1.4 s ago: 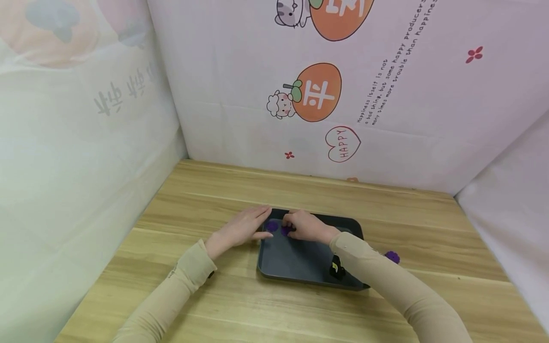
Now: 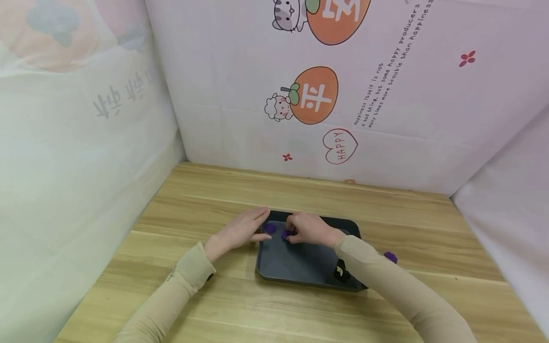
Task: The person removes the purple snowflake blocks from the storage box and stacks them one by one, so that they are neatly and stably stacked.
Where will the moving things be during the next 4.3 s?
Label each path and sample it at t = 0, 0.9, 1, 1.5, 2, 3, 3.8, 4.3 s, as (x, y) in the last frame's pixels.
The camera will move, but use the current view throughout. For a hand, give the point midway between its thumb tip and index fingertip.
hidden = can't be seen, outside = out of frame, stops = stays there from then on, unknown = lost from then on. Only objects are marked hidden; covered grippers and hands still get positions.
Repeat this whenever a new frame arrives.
purple snowflake block: (287, 234) (318, 234) (322, 234) (344, 234) (360, 239) (390, 254) stops
right hand: (293, 235) (325, 235) (329, 235) (351, 236) (367, 242) (396, 256) stops

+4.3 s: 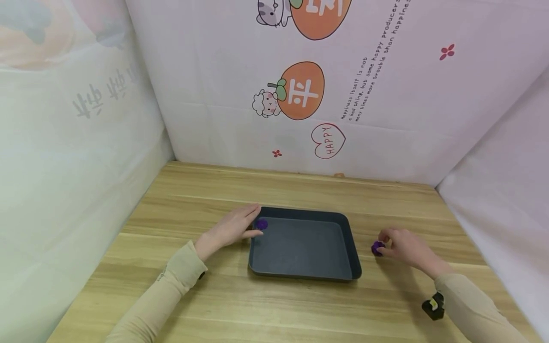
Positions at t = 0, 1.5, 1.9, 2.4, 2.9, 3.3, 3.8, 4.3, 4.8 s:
right hand: (383, 247) (335, 230) (313, 228) (294, 225) (280, 223) (272, 223) (268, 223) (267, 224) (272, 226)

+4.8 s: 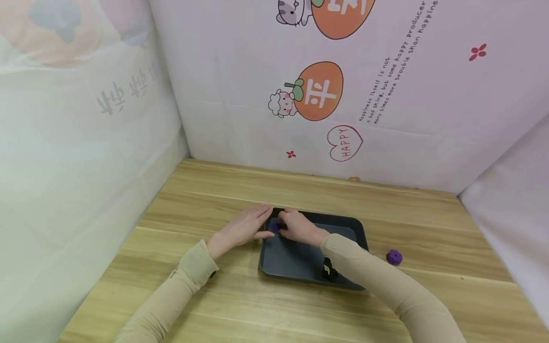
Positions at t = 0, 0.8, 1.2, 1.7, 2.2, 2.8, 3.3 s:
purple snowflake block: (275, 228) (289, 232) (297, 232) (315, 232) (338, 234) (361, 237) hidden
right hand: (284, 228) (295, 231) (304, 232) (322, 233) (345, 236) (369, 240) unknown

